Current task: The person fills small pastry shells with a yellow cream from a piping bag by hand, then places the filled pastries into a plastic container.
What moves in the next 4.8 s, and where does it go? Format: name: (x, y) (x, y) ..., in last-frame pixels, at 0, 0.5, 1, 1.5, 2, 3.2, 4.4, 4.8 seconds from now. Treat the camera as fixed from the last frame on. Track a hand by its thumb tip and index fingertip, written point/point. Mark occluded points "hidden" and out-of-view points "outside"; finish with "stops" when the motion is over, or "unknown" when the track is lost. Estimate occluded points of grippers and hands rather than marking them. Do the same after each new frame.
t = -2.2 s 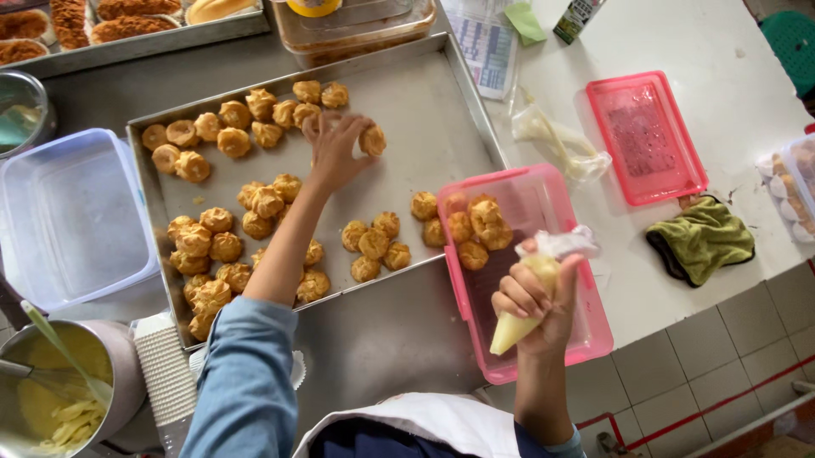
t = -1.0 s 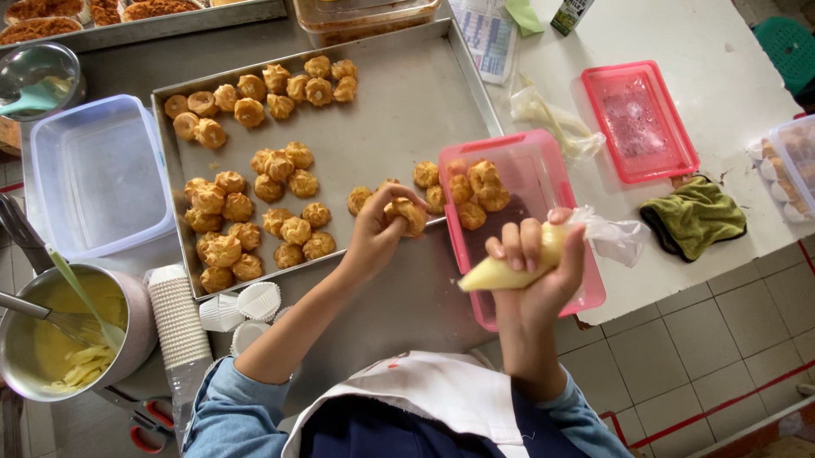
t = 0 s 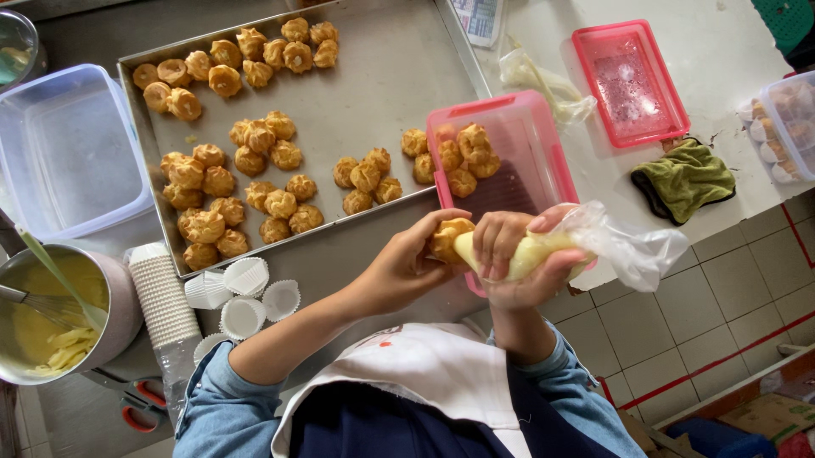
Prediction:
clear piping bag of yellow cream: (535, 249) (540, 208) (554, 199) (508, 189) (500, 208) (396, 221) (398, 227) (493, 193)
golden choux pastry puff: (450, 240) (447, 234) (361, 85) (349, 64) stops
golden choux pastry puff: (260, 137) (260, 137) (260, 137) (294, 147) (336, 158) (359, 258) stops
left hand: (464, 269)/(471, 217) (463, 271)/(474, 218) (375, 109)/(361, 75) (282, 144)/(283, 124) (324, 160)/(337, 142) (409, 239)/(430, 237) (359, 208)/(373, 240) (375, 205)/(372, 202)
right hand: (585, 259)/(535, 225) (599, 192)/(538, 181) (575, 170)/(550, 161) (539, 168)/(498, 150) (521, 208)/(502, 153) (418, 248)/(424, 281) (403, 306)/(415, 318) (454, 195)/(452, 242)

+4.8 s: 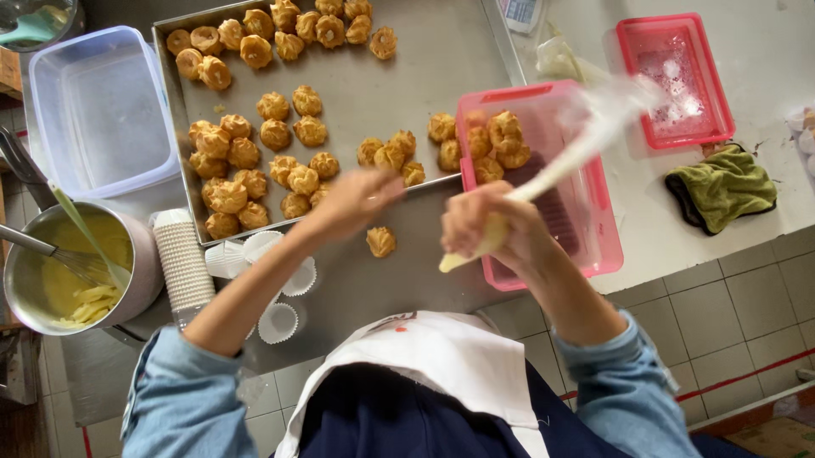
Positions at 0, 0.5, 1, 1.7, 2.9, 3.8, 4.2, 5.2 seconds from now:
clear piping bag of yellow cream: (528, 193) (558, 231) (512, 224) (526, 265) (562, 232) (546, 233) (567, 250) (556, 278)
golden choux pastry puff: (381, 242) (392, 233) (421, 235) (423, 251) (366, 78) (371, 56) stops
golden choux pastry puff: (306, 99) (306, 99) (306, 99) (306, 99) (306, 99) (392, 133) (429, 203) (464, 235)
left hand: (399, 194)/(396, 190) (381, 240)/(402, 220) (425, 264)/(425, 203) (444, 274)/(440, 224) (377, 99)/(365, 55) (376, 130)/(395, 111) (420, 205)/(440, 187) (463, 266)/(475, 211)
right hand: (487, 191)/(479, 241) (584, 180)/(564, 230) (539, 180)/(518, 211) (497, 220)/(458, 256) (564, 188)/(554, 236) (546, 191)/(535, 240) (587, 207)/(551, 257) (569, 229)/(509, 263)

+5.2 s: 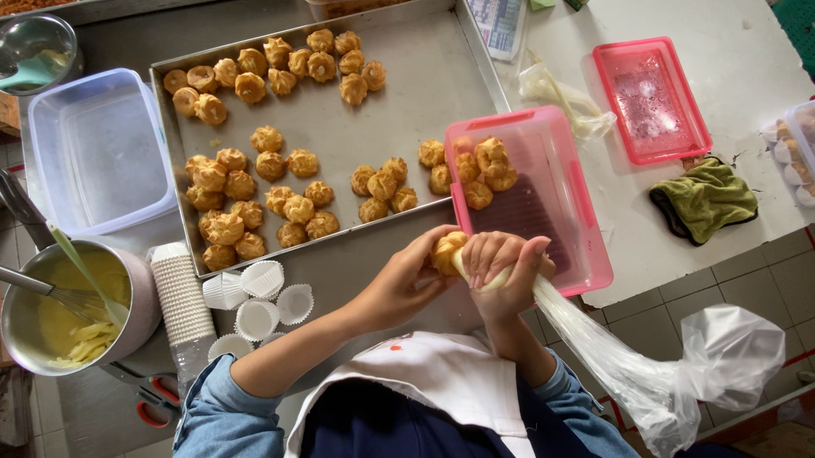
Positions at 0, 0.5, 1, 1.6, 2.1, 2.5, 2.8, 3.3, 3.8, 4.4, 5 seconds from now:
clear piping bag of yellow cream: (541, 290) (561, 251) (549, 234) (559, 260) (569, 266) (556, 283) (559, 281) (586, 263) (559, 255) (569, 282) (533, 331)
golden choux pastry puff: (448, 253) (337, 123) (329, 88) stops
golden choux pastry puff: (303, 163) (306, 164) (309, 165) (380, 185) (457, 248) (458, 255) (456, 255) (304, 100) (295, 98) stops
golden choux pastry puff: (266, 139) (266, 139) (266, 139) (266, 139) (266, 139) (266, 139) (266, 139) (266, 139) (269, 135) (425, 235) (455, 272)
left hand: (452, 283)/(461, 230) (349, 140)/(329, 113) (318, 182)/(311, 156) (375, 190)/(382, 166) (454, 279)/(462, 224) (458, 288)/(470, 228) (456, 287)/(468, 231) (326, 121)/(296, 94) (288, 147)/(270, 126) (416, 237)/(434, 209) (458, 298)/(468, 238)
right hand: (550, 243)/(496, 278) (566, 203)/(548, 254) (555, 192)/(538, 239) (570, 213)/(547, 265) (583, 221)/(527, 262) (562, 235)/(503, 272) (565, 229)/(508, 268) (597, 222)/(551, 268) (565, 213)/(527, 264) (577, 235)/(526, 283) (541, 284)/(489, 294)

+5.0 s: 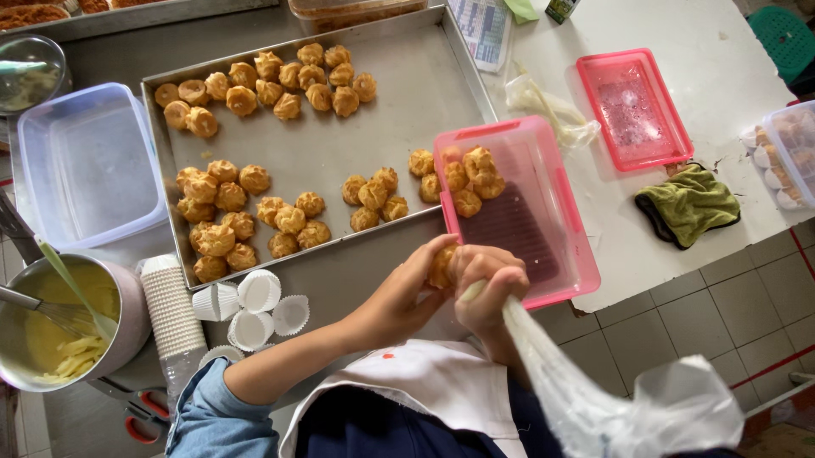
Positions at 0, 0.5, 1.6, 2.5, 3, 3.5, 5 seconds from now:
clear piping bag of yellow cream: (520, 323) (545, 264) (337, 197) (446, 263) (461, 238) (449, 257) (518, 253)
golden choux pastry puff: (442, 266) (431, 265) (349, 261) (349, 261) (373, 271) (380, 272) (269, 134)
left hand: (447, 296)/(456, 236) (434, 296)/(441, 242) (342, 188)/(354, 222) (420, 338)/(396, 279) (389, 288)/(373, 253) (393, 293)/(374, 253) (278, 147)/(257, 126)
right hand: (525, 276)/(477, 290) (548, 228)/(507, 283) (375, 261)/(355, 258) (401, 233)/(392, 247) (455, 207)/(436, 256) (409, 235)/(397, 260) (496, 233)/(478, 281)

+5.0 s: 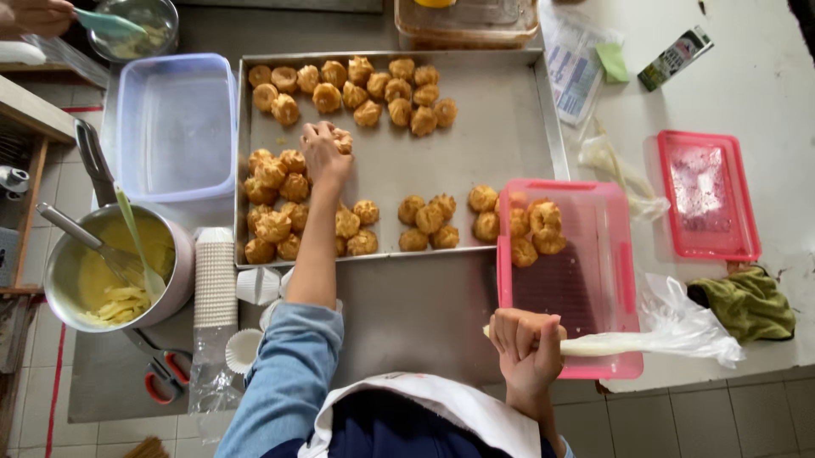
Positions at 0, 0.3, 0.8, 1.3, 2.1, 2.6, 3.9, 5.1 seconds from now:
clear piping bag of yellow cream: (579, 345) (562, 301) (464, 271) (382, 285) (424, 371) (442, 335) (413, 342) (382, 355)
golden choux pastry puff: (318, 182) (318, 182) (318, 182) (318, 182) (318, 182) (318, 182) (381, 288) (363, 295)
left hand: (344, 155)/(331, 131) (410, 166)/(380, 138) (445, 315)/(459, 292) (366, 236)/(357, 256) (415, 382)/(422, 372) (301, 217)/(335, 184) (372, 288)/(387, 271) (364, 318)/(378, 329)
right hand: (562, 319)/(526, 358) (506, 312)/(481, 319) (441, 318)/(429, 306) (411, 329)/(410, 343) (401, 277)/(393, 297) (450, 284)/(437, 299) (406, 322)/(407, 326) (400, 332)/(402, 322)

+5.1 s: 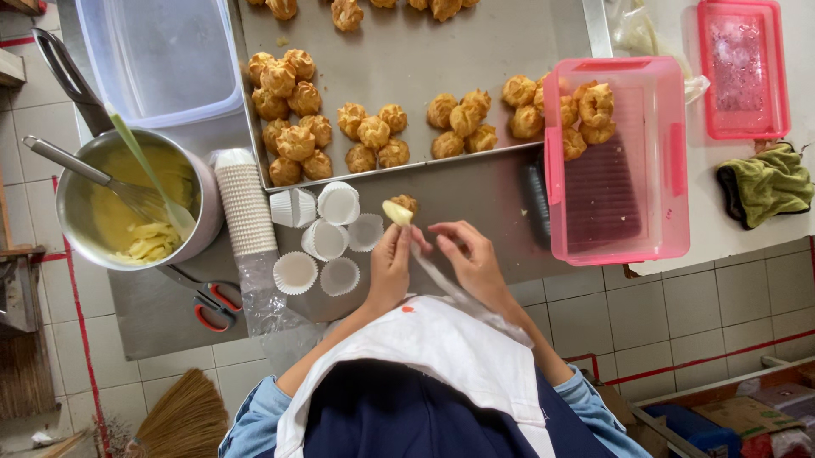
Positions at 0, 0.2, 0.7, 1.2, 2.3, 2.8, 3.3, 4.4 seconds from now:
clear piping bag of yellow cream: (427, 265) (428, 242) (436, 229) (451, 245) (511, 243) (511, 244) (508, 228) (506, 219)
golden choux pastry puff: (404, 205) (404, 205) (401, 208) (412, 206) (420, 220) (421, 220) (423, 221) (417, 225)
left hand: (406, 229)/(420, 239) (424, 248)/(431, 256) (399, 231)/(393, 207) (412, 230)/(410, 189) (421, 239)/(426, 204) (421, 208)/(423, 196) (421, 210)/(426, 206) (425, 215)/(421, 207)
right hand: (442, 241)/(443, 230) (439, 234)/(419, 237) (452, 220)/(441, 216) (451, 231)/(445, 232) (447, 221)/(436, 201) (426, 206)/(430, 196) (423, 200)/(421, 185) (430, 205)/(427, 202)

